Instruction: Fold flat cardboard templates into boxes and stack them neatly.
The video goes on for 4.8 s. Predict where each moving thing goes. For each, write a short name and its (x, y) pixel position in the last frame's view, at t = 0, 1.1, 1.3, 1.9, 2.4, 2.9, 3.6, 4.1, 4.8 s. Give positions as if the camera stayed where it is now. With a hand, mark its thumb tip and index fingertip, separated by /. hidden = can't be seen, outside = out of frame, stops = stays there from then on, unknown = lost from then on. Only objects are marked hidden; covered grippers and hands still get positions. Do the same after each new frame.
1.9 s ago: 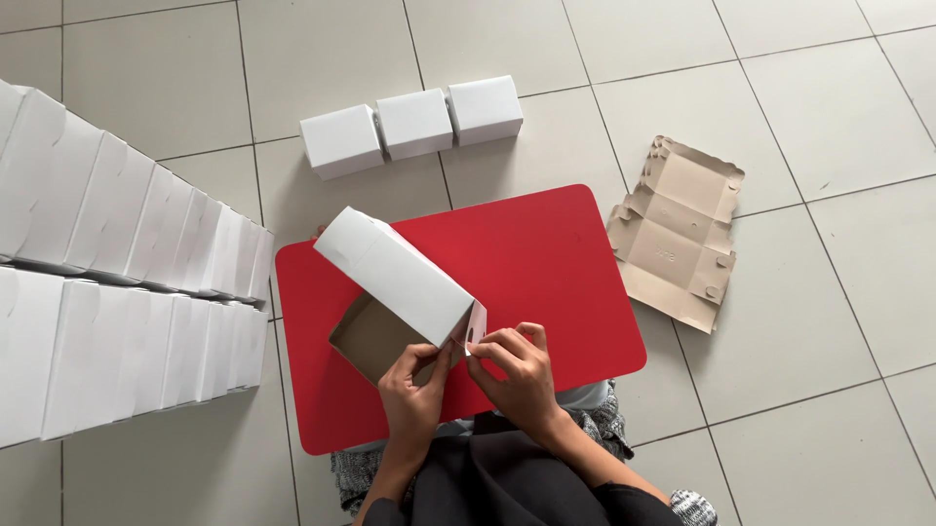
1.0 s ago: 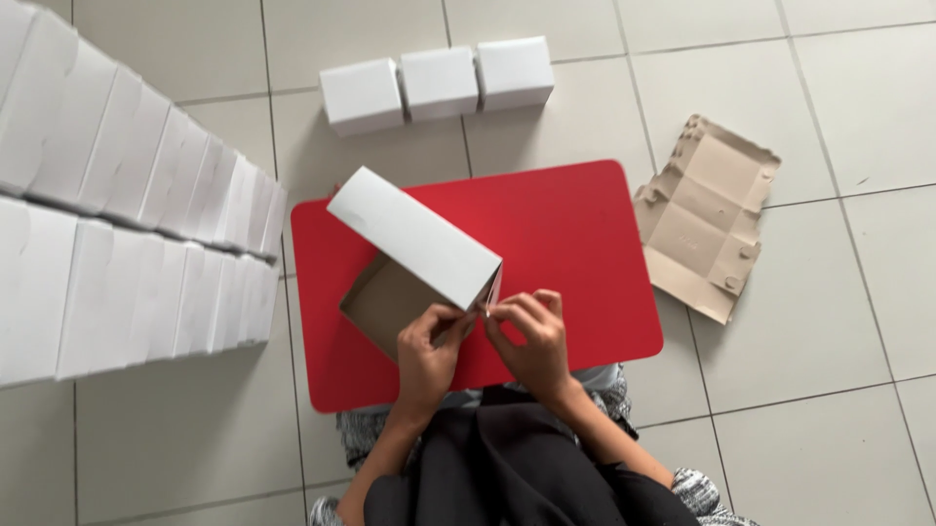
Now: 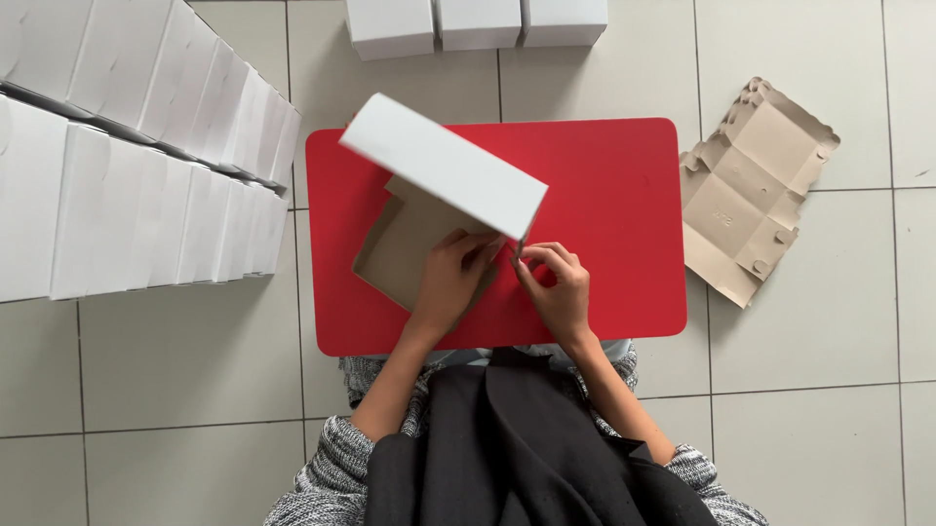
white cardboard box: (439, 190) (437, 171) (409, 173) (520, 217) (519, 200) (499, 225) (491, 275) (481, 283) (470, 279)
left hand: (497, 243)/(499, 239) (505, 259)/(504, 234) (484, 245)/(483, 225) (497, 272)/(518, 201) (556, 264)/(542, 264) (481, 184)/(515, 192) (509, 249)/(517, 249) (496, 271)/(508, 268) (488, 269)/(501, 260)
right hand: (516, 261)/(520, 256) (498, 253)/(507, 250) (516, 237)/(521, 228) (602, 256)/(603, 171) (611, 204)/(612, 156) (568, 219)/(565, 183) (540, 280)/(523, 247) (517, 266)/(514, 263) (501, 265)/(500, 266)

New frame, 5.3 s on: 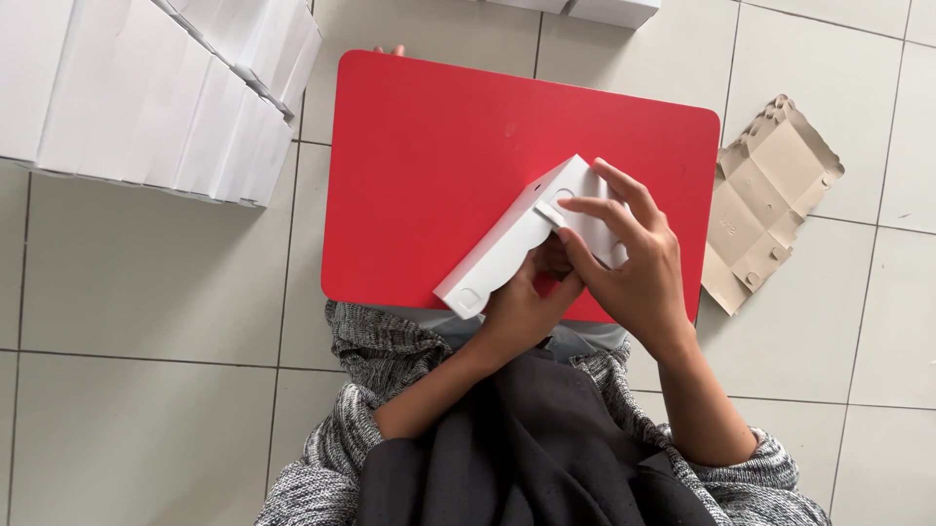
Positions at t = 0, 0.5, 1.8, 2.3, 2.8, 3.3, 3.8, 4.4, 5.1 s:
white cardboard box: (538, 234) (540, 225) (522, 188) (520, 191) (548, 258) (531, 233) (534, 216) (528, 196) (529, 197)
left hand: (587, 277)/(578, 254) (582, 262)/(585, 236) (554, 220)/(550, 189) (388, 255)/(427, 245) (479, 269)/(505, 265) (501, 247)/(493, 173) (502, 240)/(487, 162) (538, 278)/(549, 174) (520, 226)/(467, 165)
right hand: (563, 229)/(560, 205) (559, 218)/(573, 182) (558, 252)/(569, 220) (628, 203)/(630, 176) (577, 190)/(594, 174) (535, 323)/(535, 260) (547, 293)/(545, 246) (584, 230)/(614, 192) (582, 213)/(593, 192)

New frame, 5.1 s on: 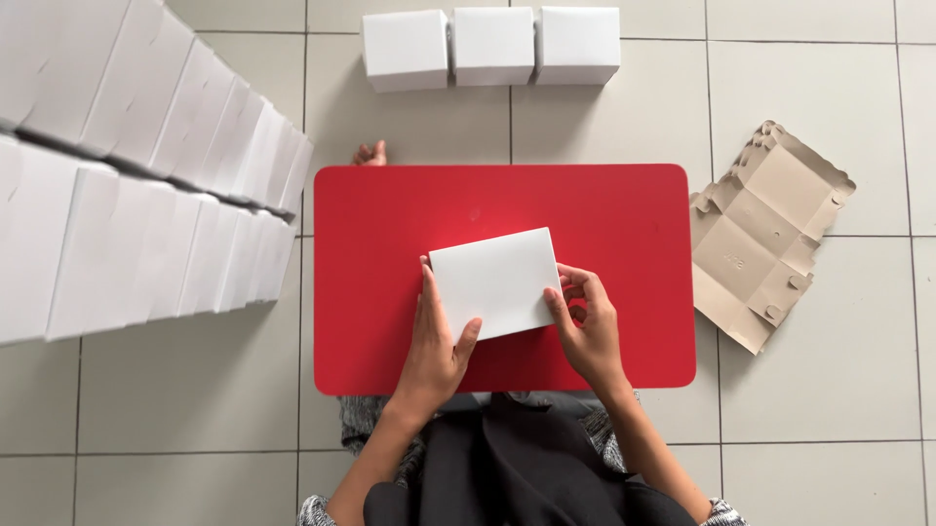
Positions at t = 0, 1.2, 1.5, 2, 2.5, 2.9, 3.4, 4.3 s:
white cardboard box: (494, 283) (667, 42) (646, 41) (650, 48) (640, 44) (651, 56) stops
cardboard box template: hidden hidden hidden hidden hidden hidden (768, 227) (787, 228)
white cardboard box: (405, 50) (419, 19) (407, 23) (402, 31) (400, 40) (392, 61) stops
white cardboard box: (493, 45) (493, 45) (478, 56) (480, 52) (479, 50) (479, 58) stops
white cardboard box: (578, 44) (578, 44) (562, 58) (566, 53) (561, 50) (566, 55) stops
left hand: (480, 320)/(427, 267) (419, 44)/(385, 13) (410, 50)/(380, 10) (406, 50)/(380, 11) (409, 51)/(382, 12) (399, 33)/outside (709, 182)/(733, 141) (712, 304)/(709, 304)
right hand: (549, 292)/(559, 268) (704, 40)/(704, 32) (681, 39)/(684, 23) (686, 43)/(689, 28) (676, 39)/(679, 23) (714, 49)/(728, 29) (717, 307)/(737, 271) (778, 289)/(766, 283)

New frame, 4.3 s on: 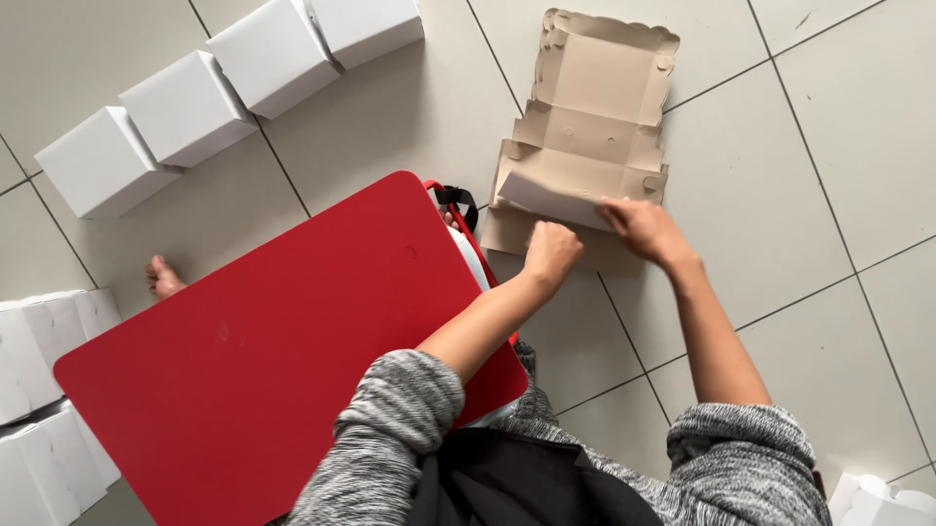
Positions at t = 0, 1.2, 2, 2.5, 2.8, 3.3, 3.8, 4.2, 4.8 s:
cardboard box template: (588, 139) (242, 430) (243, 391) (256, 379) (255, 427) (279, 404) (281, 404) (296, 399) (301, 393)
left hand: (558, 248)/(556, 248) (125, 443)/(98, 393) (300, 514)/(283, 487) (293, 496)/(272, 474) outside/(242, 525) (291, 409)/(189, 410) (253, 413)/(175, 403) (273, 394)/(244, 359) (262, 383)/(230, 353)
right hand: (603, 212)/(595, 206) (315, 507)/(320, 498) (341, 485)/(292, 458) (329, 480)/(303, 458) (382, 473)/(350, 477) (296, 418)/(259, 391) (260, 366)/(234, 290) (277, 391)/(250, 366) (320, 350)/(303, 317)

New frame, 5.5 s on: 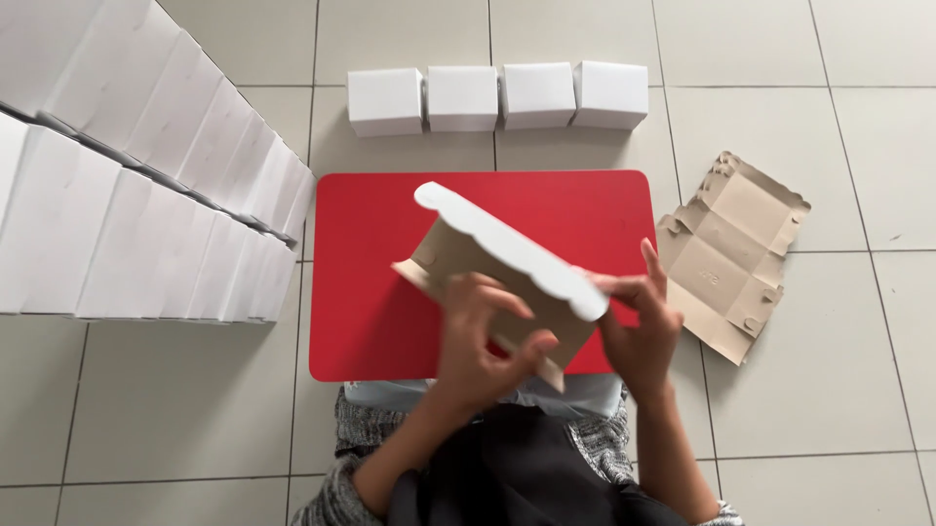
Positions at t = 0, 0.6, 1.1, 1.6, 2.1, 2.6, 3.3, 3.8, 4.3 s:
cardboard box template: (497, 281) (474, 293) (453, 294) (441, 306) (453, 306) (504, 334) (478, 315) stops
left hand: (556, 344)/(522, 318) (508, 321)/(516, 322) (507, 336)/(519, 319) (498, 342)/(511, 331) (509, 340)/(511, 339) (463, 426)/(457, 423) (504, 383)/(506, 357) (499, 376)/(494, 339) (515, 388)/(513, 353)
right hand: (591, 287)/(598, 289) (543, 331)/(545, 335) (528, 336)/(529, 343) (519, 338)/(530, 351) (504, 357)/(512, 354) (618, 290)/(616, 291) (524, 352)/(520, 354) (513, 335)/(516, 337) (515, 349)/(506, 310)

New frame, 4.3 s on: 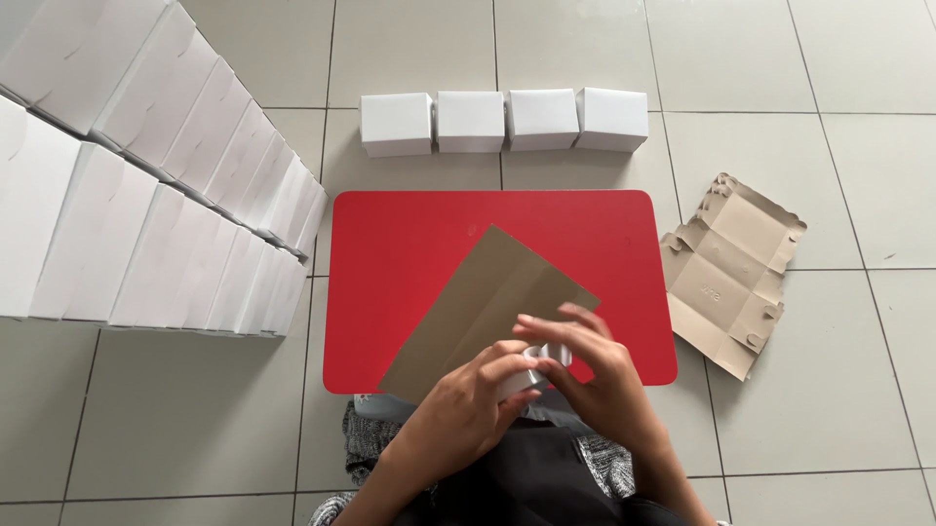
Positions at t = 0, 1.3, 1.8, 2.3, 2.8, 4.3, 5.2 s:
cardboard box template: (494, 329) (458, 283) (455, 282) (436, 284) (432, 299) (471, 280) (443, 279)
left hand: (534, 395)/(533, 360) (461, 445)/(469, 363) (500, 338)/(500, 299) (504, 336)/(489, 299) (493, 350)/(486, 354) (514, 372)/(510, 312) (496, 330)/(500, 312)
right hand: (533, 358)/(524, 321) (588, 297)/(606, 275) (562, 231)/(574, 236) (510, 339)/(518, 344) (545, 336)/(577, 328) (528, 331)/(545, 325) (522, 333)/(524, 334)

